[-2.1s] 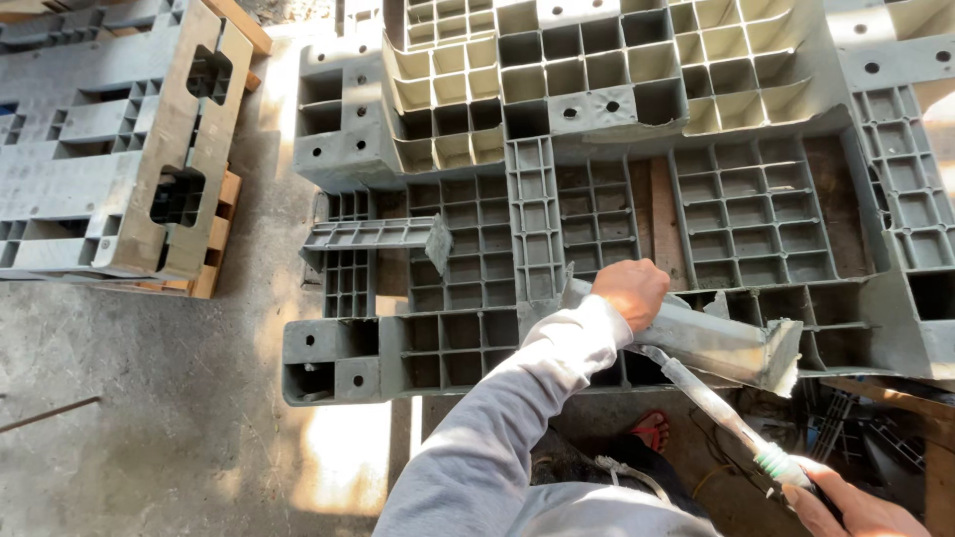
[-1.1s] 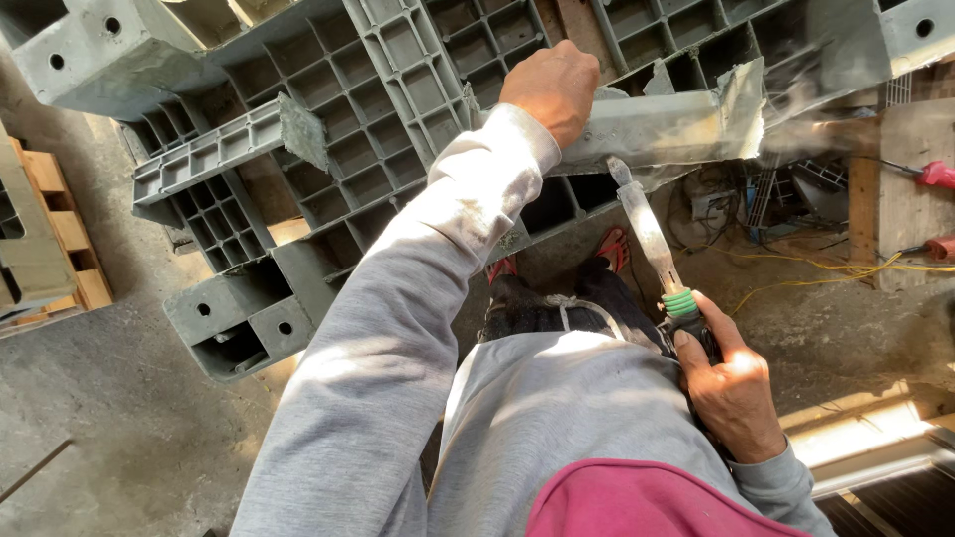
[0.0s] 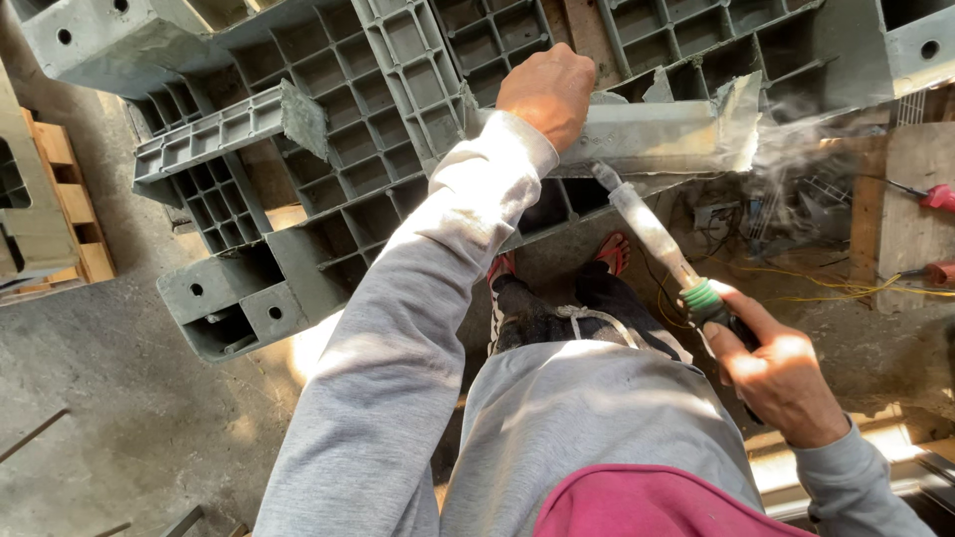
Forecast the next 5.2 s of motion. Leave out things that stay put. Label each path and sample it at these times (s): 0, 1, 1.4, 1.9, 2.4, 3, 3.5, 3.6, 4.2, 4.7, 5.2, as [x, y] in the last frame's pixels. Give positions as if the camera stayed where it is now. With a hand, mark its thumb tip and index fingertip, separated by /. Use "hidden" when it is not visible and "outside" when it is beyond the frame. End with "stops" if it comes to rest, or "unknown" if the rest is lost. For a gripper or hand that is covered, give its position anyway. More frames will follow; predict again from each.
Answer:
soldering iron with green and black handle: [682, 272] [668, 274] [672, 276] [662, 270] [626, 266] [616, 262] [614, 265] [614, 258] [630, 272] [674, 268] [654, 279]
right hand: [704, 332]/[705, 289] [684, 332]/[679, 299] [689, 332]/[690, 297] [677, 328]/[678, 287] [651, 320]/[650, 273] [641, 316]/[643, 267] [638, 316]/[642, 268] [637, 317]/[642, 269] [657, 320]/[660, 274] [686, 324]/[687, 285] [674, 338]/[664, 301]

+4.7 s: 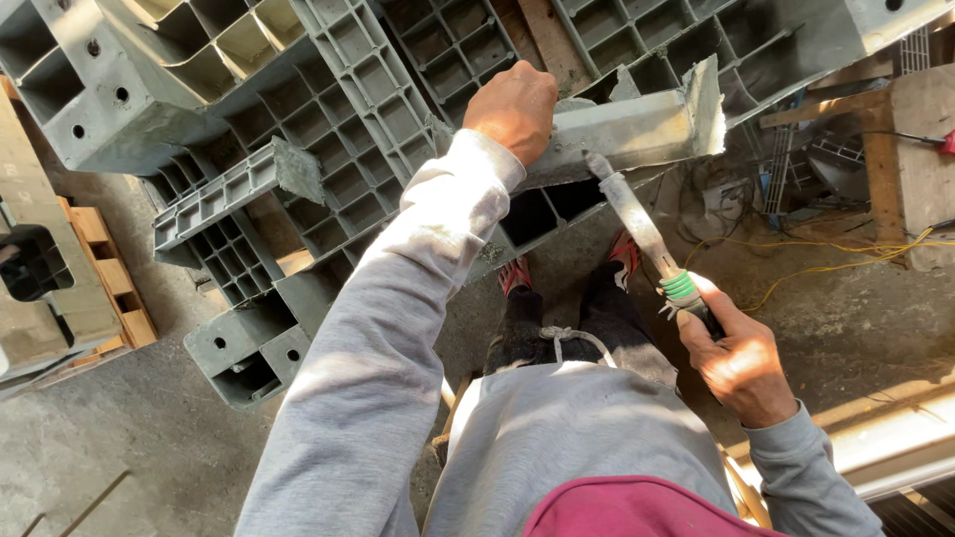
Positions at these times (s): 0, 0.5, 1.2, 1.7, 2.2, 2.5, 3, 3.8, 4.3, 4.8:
soldering iron with green and black handle: [664, 264] [649, 275] [655, 275] [663, 276] [663, 268] [641, 269] [626, 284] [746, 322] [794, 315] outside
long gray plastic pallet piece with ragged ends: [589, 139] [587, 137] [588, 135] [590, 136] [586, 134] [585, 136] [585, 139] [569, 123] stops
small crumpled gray wad: hidden hidden hidden hidden hidden hidden hidden [595, 169] [526, 190] [784, 257]
left hand: [531, 118]/[536, 114] [527, 120]/[535, 115] [523, 116]/[530, 115] [520, 118]/[529, 118] [522, 117]/[528, 116] [520, 119]/[527, 117] [527, 113]/[530, 113] [566, 168]/[573, 151] [501, 192]/[505, 182] [783, 255]/[785, 233]
right hand: [682, 320]/[679, 280] [674, 334]/[660, 298] [676, 329]/[658, 300] [683, 330]/[659, 306] [674, 327]/[665, 289] [655, 323]/[649, 283] [645, 337]/[638, 300] [737, 381]/[740, 345] [772, 383]/[783, 341] outside

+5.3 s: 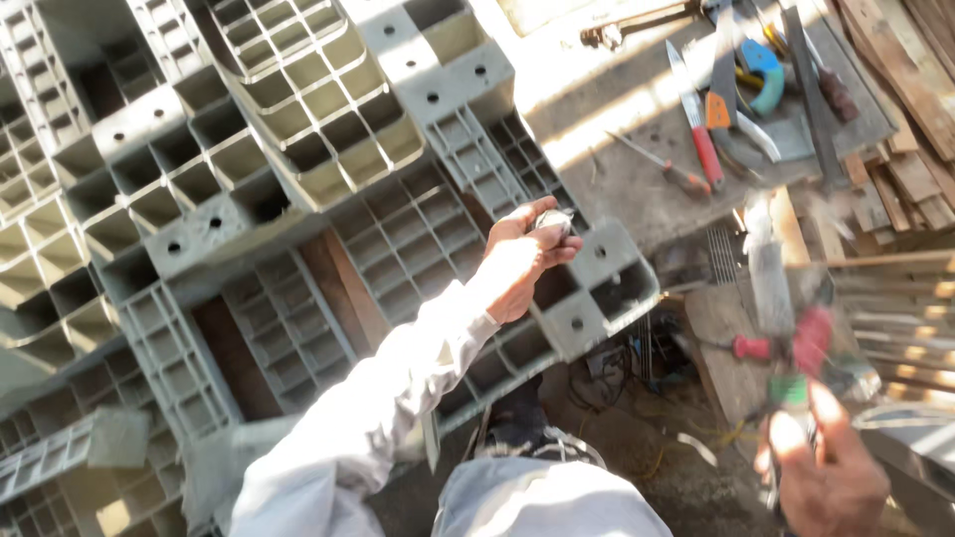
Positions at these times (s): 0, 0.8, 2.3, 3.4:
soldering iron with green and black handle: [782, 358] [692, 21] hidden [482, 339]
long gray plastic pallet piece with ragged ends: [266, 445] [266, 445] [266, 445] [346, 480]
small crumpled gray wad: [554, 224] [573, 138] hidden hidden
left hand: [559, 222]/[554, 202] [578, 131]/[570, 126] [540, 362]/[519, 354] [344, 532]/[325, 513]
right hand: [778, 423]/[791, 386] [687, 107]/[703, 61] [532, 286]/[509, 284] [491, 466]/[466, 461]

